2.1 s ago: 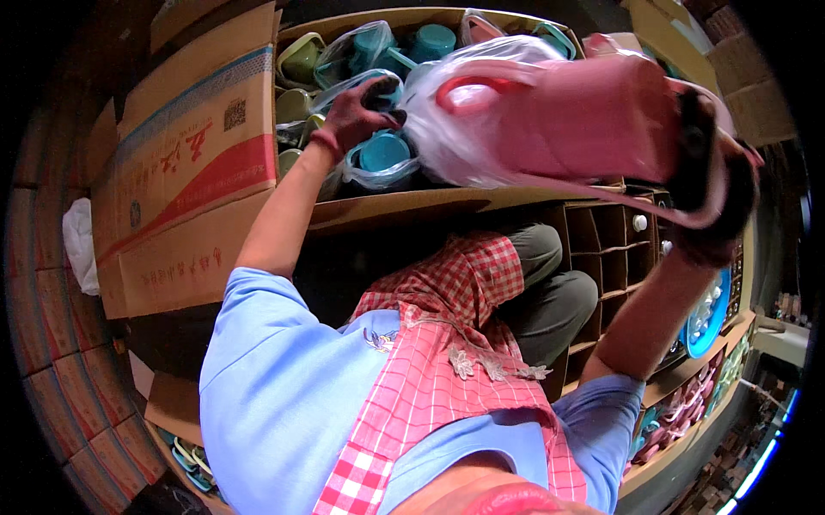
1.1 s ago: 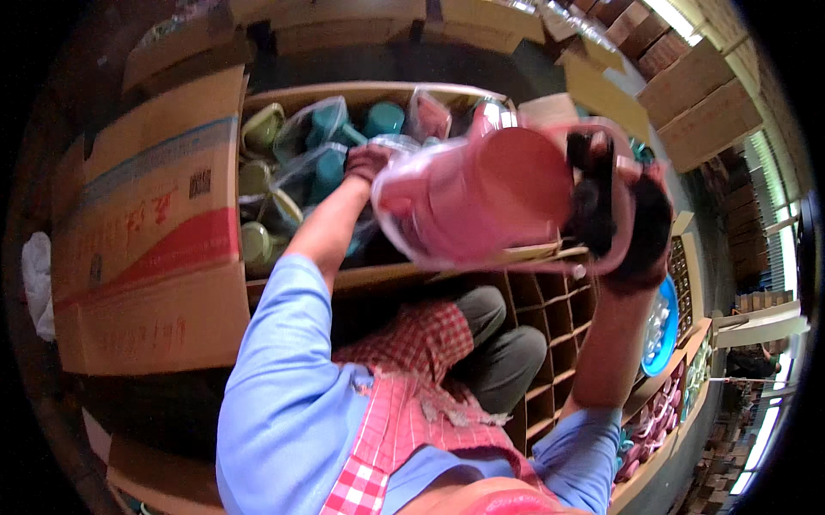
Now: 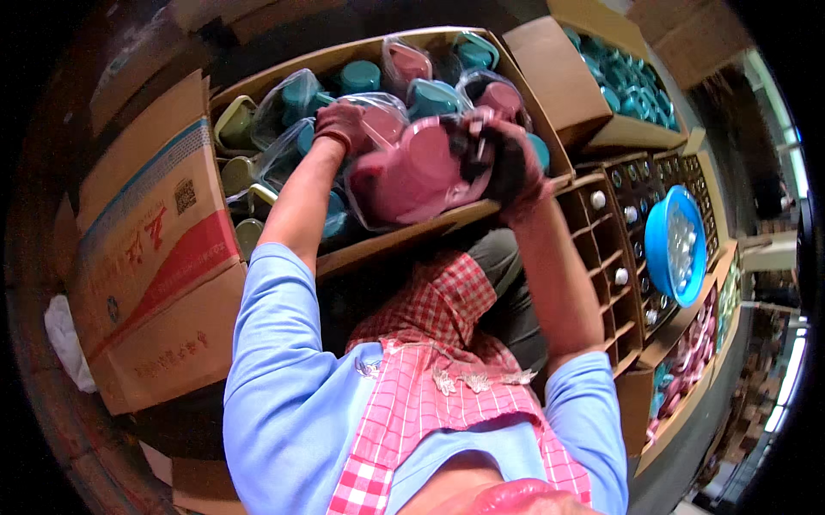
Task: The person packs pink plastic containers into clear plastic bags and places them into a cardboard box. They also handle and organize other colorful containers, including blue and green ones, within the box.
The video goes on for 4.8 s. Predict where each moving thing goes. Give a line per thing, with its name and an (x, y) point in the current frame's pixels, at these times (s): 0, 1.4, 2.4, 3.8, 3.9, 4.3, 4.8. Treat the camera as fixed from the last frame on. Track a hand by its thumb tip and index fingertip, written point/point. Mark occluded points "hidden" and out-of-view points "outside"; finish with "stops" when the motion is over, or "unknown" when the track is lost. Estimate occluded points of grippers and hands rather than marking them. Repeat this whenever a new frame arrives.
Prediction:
pink plastic jug in clear bag: (415, 171) (425, 177) (396, 200) (409, 196) stops
left hand: (359, 127)/(353, 114) (356, 193)/(351, 188) (338, 165)/(348, 140) (433, 136)/(416, 109) (437, 144)/(420, 121) (451, 141)/(438, 125) (406, 134)/(395, 121)
right hand: (497, 111)/(474, 119) (534, 115)/(504, 105) (406, 188)/(406, 186) (485, 237)/(480, 222) stops

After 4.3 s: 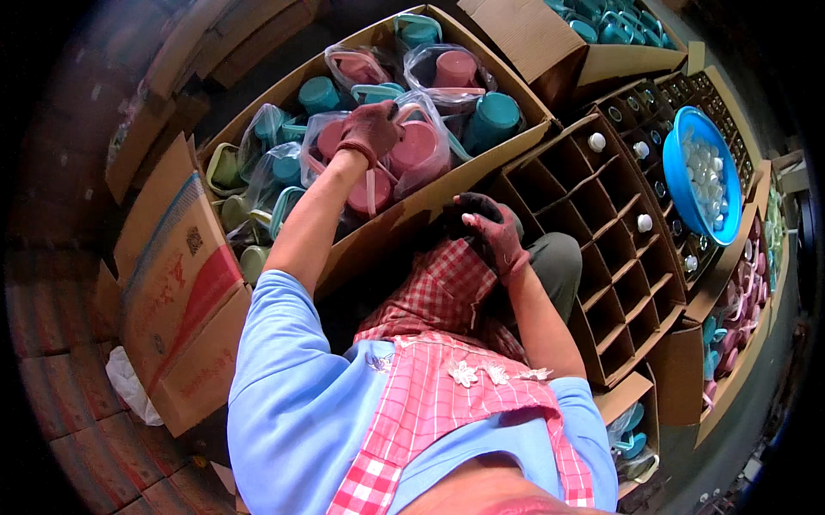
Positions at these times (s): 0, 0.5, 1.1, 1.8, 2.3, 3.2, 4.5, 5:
left hand: (409, 125)/(394, 114) (374, 130)/(363, 121) (514, 239)/(531, 221) (521, 292)/(538, 279) (517, 294)/(532, 283) (515, 293)/(529, 276) (515, 291)/(532, 281) (521, 302)/(532, 290)
right hand: (465, 218)/(458, 201) (459, 214)/(455, 197) (519, 269)/(524, 252) (604, 457)/(621, 461) (622, 451)/(634, 452) outside outside (466, 507)/(482, 511)

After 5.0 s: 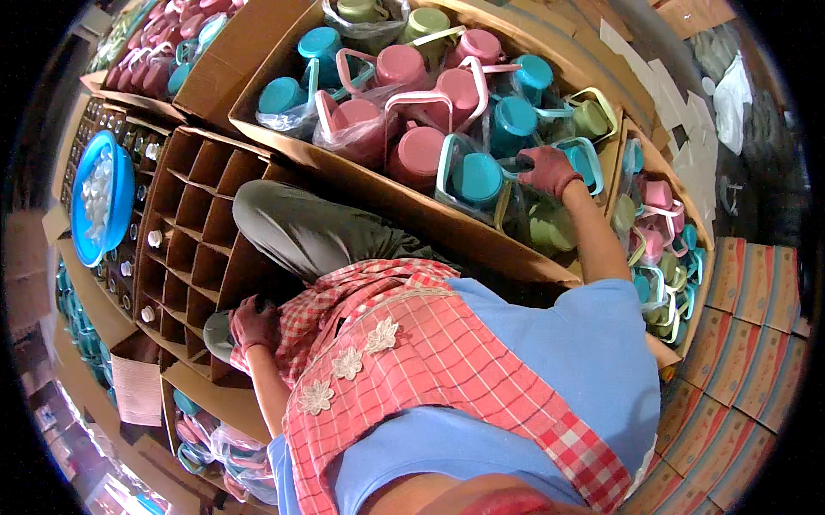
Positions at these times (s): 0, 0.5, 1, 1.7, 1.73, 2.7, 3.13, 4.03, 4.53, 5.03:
left hand: (271, 305)/(260, 297) (273, 303)/(262, 295) (281, 288)/(267, 277) (284, 286)/(270, 274) (283, 285)/(270, 274) (266, 284)/(254, 274) (277, 293)/(266, 283) (294, 301)/(280, 290) (299, 300)/(285, 286) (304, 300)/(293, 288)
right hand: (523, 182)/(521, 154) (547, 159)/(546, 140) (579, 175)/(598, 174) (437, 175)/(456, 147) (440, 171)/(458, 147) (614, 179)/(619, 176) (530, 124)/(540, 98) (469, 47)/(451, 12) (446, 22)/(455, 9) outside

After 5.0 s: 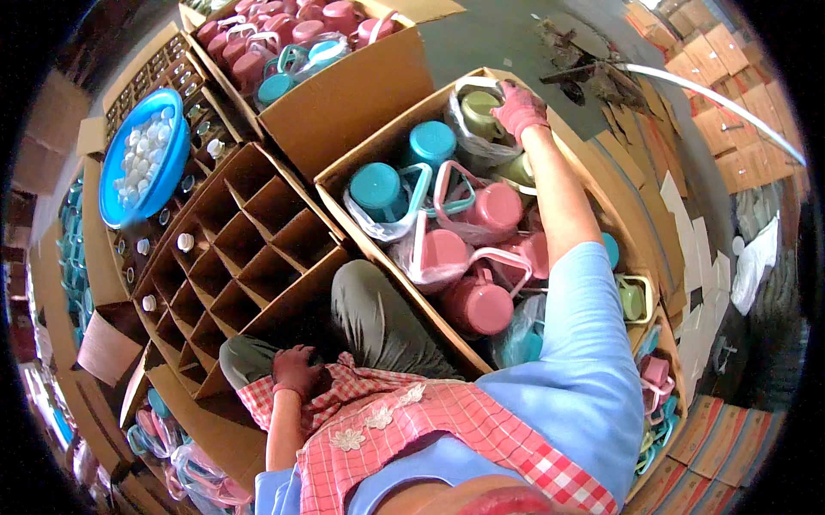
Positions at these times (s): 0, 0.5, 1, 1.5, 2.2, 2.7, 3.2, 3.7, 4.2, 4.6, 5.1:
left hand: (321, 366)/(311, 349) (325, 364)/(316, 351) (321, 365)/(306, 350) (315, 361)/(302, 344) (328, 359)/(317, 347) (330, 357)/(321, 344) (346, 342)/(332, 324) (330, 382)/(306, 364) outside outside outside
right hand: (491, 111)/(500, 85) (486, 117)/(500, 109) (515, 192)/(524, 176) (607, 291)/(617, 293) (550, 353)/(555, 347) (576, 349)/(571, 350) (553, 289)/(547, 289) (307, 266)/(295, 258) (267, 478)/(261, 478) outside outside

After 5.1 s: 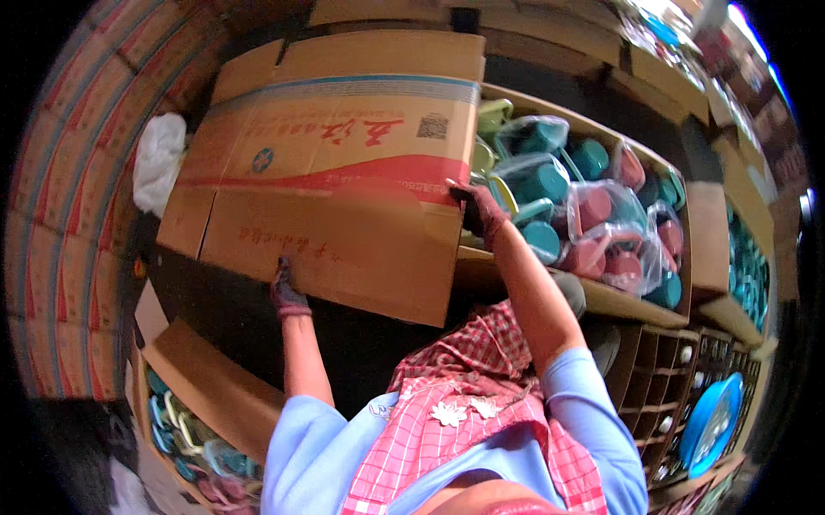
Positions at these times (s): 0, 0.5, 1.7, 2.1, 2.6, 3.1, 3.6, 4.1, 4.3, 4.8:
flattened printed cardboard box: (329, 167) (380, 195) outside outside hidden hidden hidden hidden hidden hidden
left hand: (284, 261)/(282, 251) (320, 265)/(322, 254) (659, 432)/(658, 439) (510, 514)/outside (610, 485)/(624, 505) (595, 443)/(617, 455) (649, 442)/(671, 439) (522, 278)/(543, 264) (471, 245)/(479, 235) (447, 215)/(448, 207)
right hand: (452, 186)/(452, 194) (485, 220)/(484, 211) outside outside outside (621, 375)/(637, 355) (608, 308)/(614, 288) (603, 269)/(606, 264) (583, 246)/(601, 237) (595, 258)/(606, 252)

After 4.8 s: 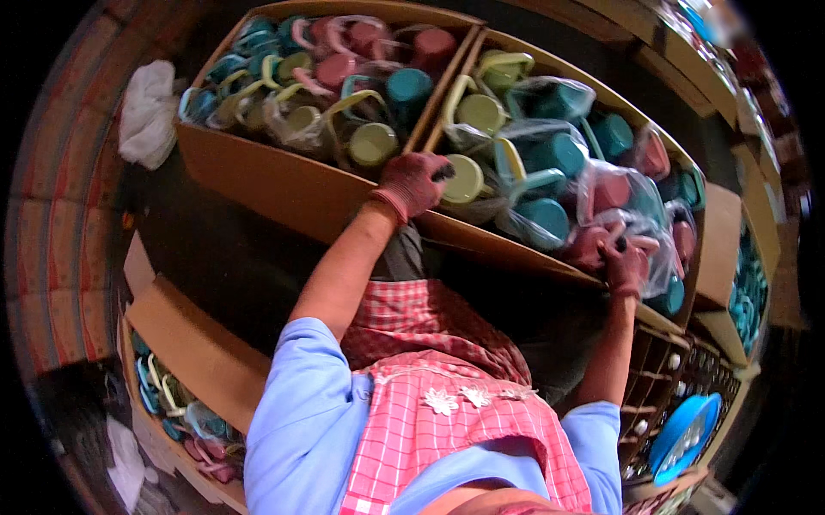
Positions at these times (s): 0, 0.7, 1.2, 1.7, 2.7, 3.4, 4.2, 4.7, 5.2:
left hand: (445, 177)/(448, 167) (356, 118)/(353, 97) (368, 101)/(349, 83) (380, 73)/(361, 61) (321, 100)/(324, 84) (265, 293)/(246, 280) (239, 412)/(226, 396) (252, 433)/(239, 427) (243, 445)/(233, 432)
right hand: (603, 246)/(615, 240) (498, 224)/(508, 197) (500, 228)/(513, 202) (503, 226)/(510, 201) (509, 224)/(511, 201) (515, 184)/(521, 180) (339, 245)/(333, 236) (276, 320)/(271, 308) (269, 325)/(264, 313)

